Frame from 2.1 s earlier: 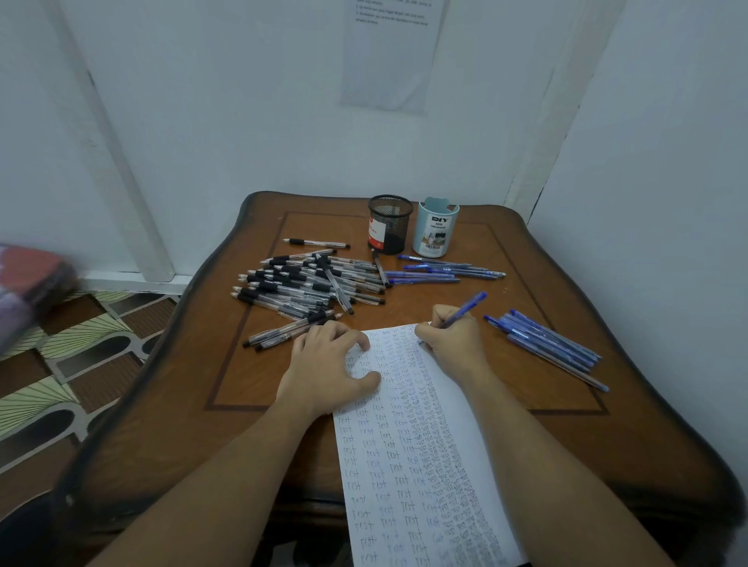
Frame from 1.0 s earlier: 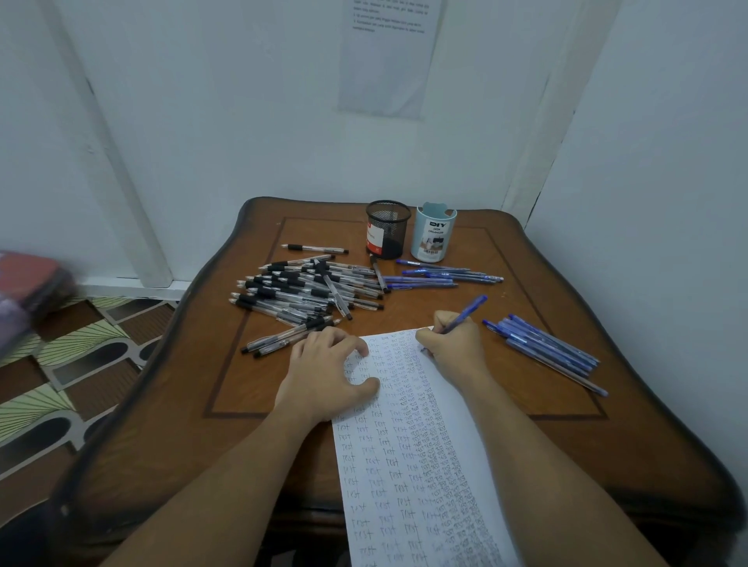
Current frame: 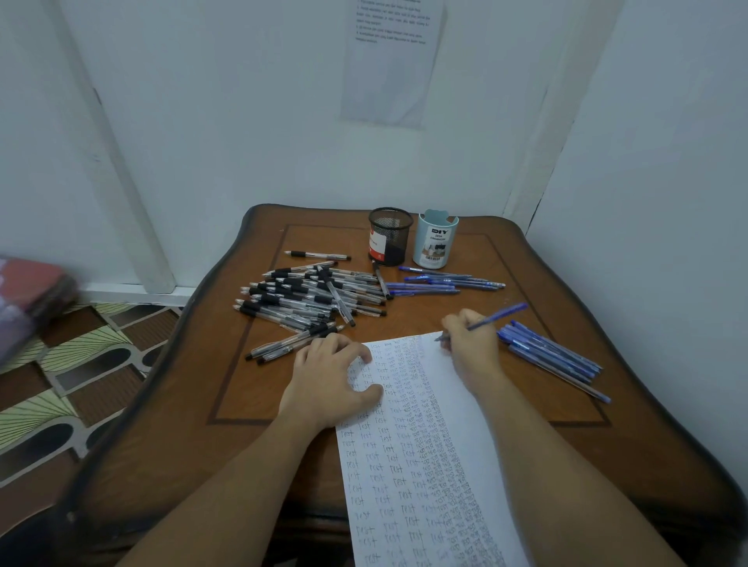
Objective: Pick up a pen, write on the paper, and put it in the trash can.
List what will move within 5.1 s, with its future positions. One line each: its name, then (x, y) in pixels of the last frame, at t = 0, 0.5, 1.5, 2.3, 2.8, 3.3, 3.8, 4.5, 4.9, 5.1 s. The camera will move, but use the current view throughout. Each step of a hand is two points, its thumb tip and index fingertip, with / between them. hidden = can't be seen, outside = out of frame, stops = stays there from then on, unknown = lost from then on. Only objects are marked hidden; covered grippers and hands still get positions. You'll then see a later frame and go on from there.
blue ballpoint pen: (421, 286) (421, 286) (421, 286) (434, 275) (478, 274) (477, 327) (468, 334) stops
right hand: (443, 322)/(450, 332) (476, 297)/(470, 303) (507, 305)/(500, 301) (444, 274)/(440, 274) (447, 264)/(455, 295) (431, 323)/(442, 336) (428, 348)/(443, 353) stops

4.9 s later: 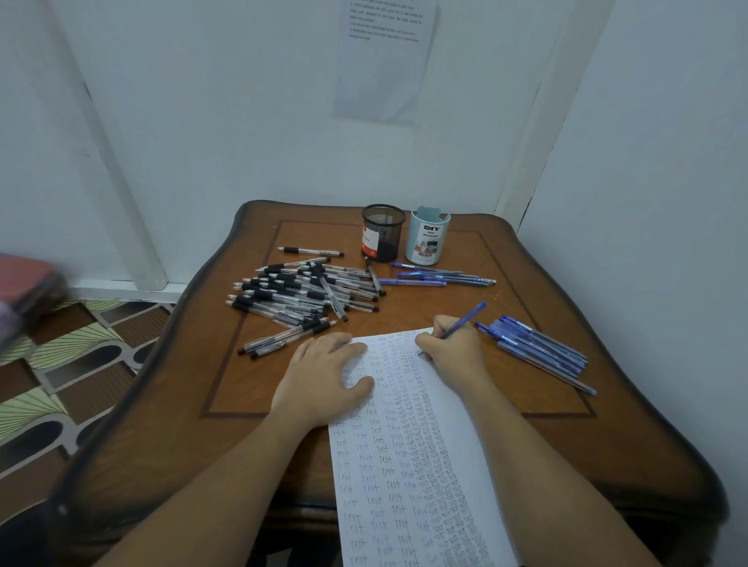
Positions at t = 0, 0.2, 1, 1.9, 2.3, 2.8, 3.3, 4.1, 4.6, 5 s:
blue ballpoint pen: (459, 324) (459, 323) (485, 320) (543, 321) (545, 324) stops
blue ballpoint pen: (413, 283) (413, 283) (413, 283) (413, 283) (413, 283) (406, 280) (432, 282) (487, 345) (489, 354) (466, 326)
right hand: (421, 343)/(436, 345) (421, 342)/(438, 344) (448, 314)/(452, 325) (542, 322)/(534, 317) (521, 310)/(516, 309) (419, 288)/(410, 275) (442, 290)/(437, 280) (465, 330)/(477, 334) (497, 313)/(478, 307) (438, 314)/(430, 318)

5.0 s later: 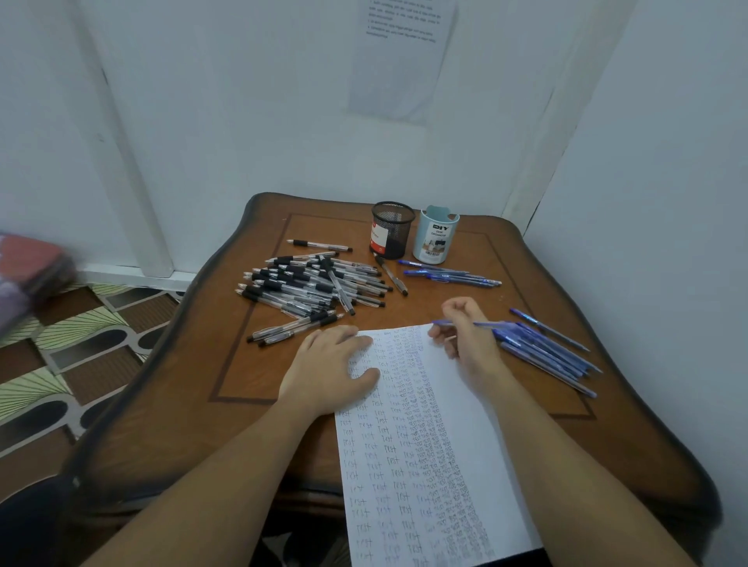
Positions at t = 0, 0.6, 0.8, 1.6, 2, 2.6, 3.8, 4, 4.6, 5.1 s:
blue ballpoint pen: (473, 324) (464, 328) (462, 328) (461, 327) (467, 326) (501, 317) (431, 374) (427, 380) (447, 350) (419, 346)
left hand: (378, 363)/(373, 331) (378, 363)/(372, 333) (378, 363)/(372, 333) (378, 363)/(372, 332) (377, 362)/(373, 331) (379, 363)/(373, 331) (380, 353)/(381, 329) (381, 357)/(386, 340) (373, 344)/(377, 337) (370, 343)/(373, 336)
right hand: (444, 312)/(437, 316) (425, 339)/(439, 343) (425, 340)/(438, 344) (427, 339)/(442, 344) (429, 338)/(443, 342) (473, 287)/(457, 303) (396, 352)/(396, 348) (371, 362)/(386, 360) (418, 346)/(424, 347) (421, 335)/(426, 349)

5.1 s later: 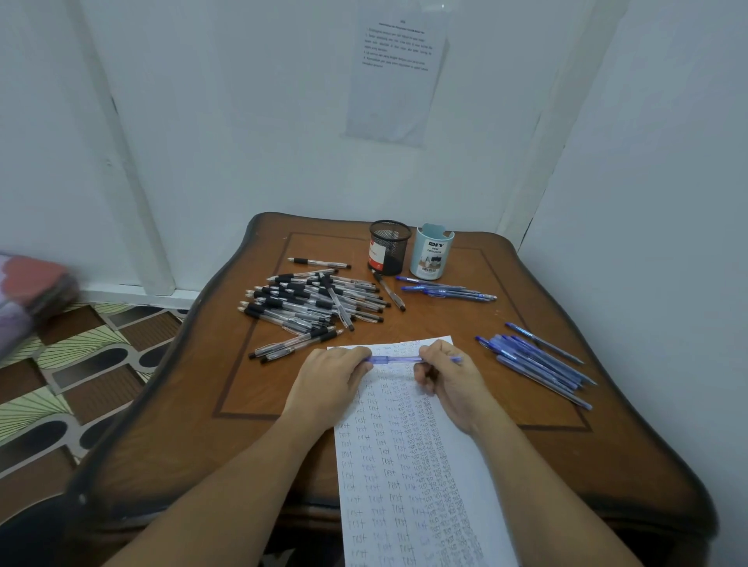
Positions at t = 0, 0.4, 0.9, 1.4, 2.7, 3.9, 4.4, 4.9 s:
blue ballpoint pen: (415, 360) (415, 358) (490, 327) (564, 353) hidden hidden hidden hidden
blue pen cap: (379, 360) (379, 359) (466, 310) hidden hidden hidden hidden hidden
blue ballpoint pen: (446, 293) (446, 293) (446, 293) (446, 293) (446, 287) (463, 340) stops
left hand: (369, 357)/(372, 351) (372, 360)/(372, 344) (379, 369)/(374, 349) stops
right hand: (418, 349)/(423, 363) (413, 350)/(422, 355) (497, 330)/(489, 326) (568, 358)/(553, 356) (457, 295)/(454, 295) (419, 351)/(434, 352) (422, 357)/(438, 359) (428, 355)/(442, 358)

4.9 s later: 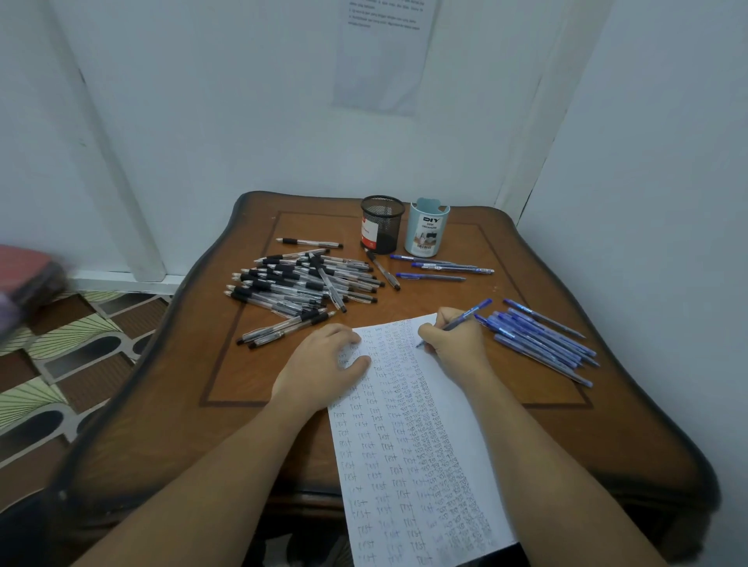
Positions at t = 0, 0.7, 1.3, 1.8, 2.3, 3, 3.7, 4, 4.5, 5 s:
blue ballpoint pen: (458, 320) (461, 319) (484, 311) (508, 292) (535, 313) (541, 320) hidden hidden hidden hidden
blue ballpoint pen: (430, 277) (430, 277) (430, 277) (430, 277) (430, 277) (425, 286) (463, 271) (461, 298) (460, 320) (456, 319)
left hand: (368, 350)/(362, 332) (368, 351)/(363, 332) (368, 351)/(362, 332) (368, 351)/(363, 332) (370, 350)/(364, 334) (369, 349)/(362, 329) (380, 366)/(369, 330) stops
right hand: (423, 335)/(437, 337) (425, 335)/(440, 337) (473, 290)/(460, 308) (503, 286)/(502, 302) (535, 315)/(527, 310) (432, 283)/(430, 279) (429, 251)/(448, 286) (475, 265)/(427, 294) (421, 333)/(434, 335) (419, 337)/(435, 339)

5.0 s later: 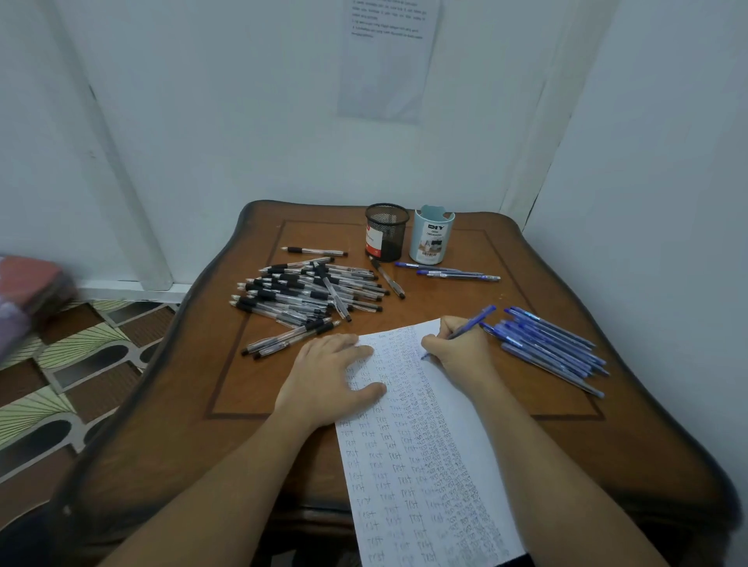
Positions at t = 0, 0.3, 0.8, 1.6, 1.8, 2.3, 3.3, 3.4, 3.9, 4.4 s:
blue ballpoint pen: (463, 329) (465, 327) (465, 327) (464, 327) (486, 325) (501, 311) hidden hidden hidden hidden
clear pen with blue and white barrel: (463, 276) (463, 276) (463, 276) (463, 276) (463, 276) (463, 276) (463, 276) (463, 276) (454, 288) (458, 278)
right hand: (425, 347)/(441, 348) (429, 345)/(446, 347) (427, 344)/(443, 347) (429, 343)/(443, 345) (449, 322)/(456, 331) (492, 292)/(482, 303) (513, 296)/(509, 292) (496, 290)/(484, 278) (466, 282)/(464, 287) (452, 289)/(444, 286)

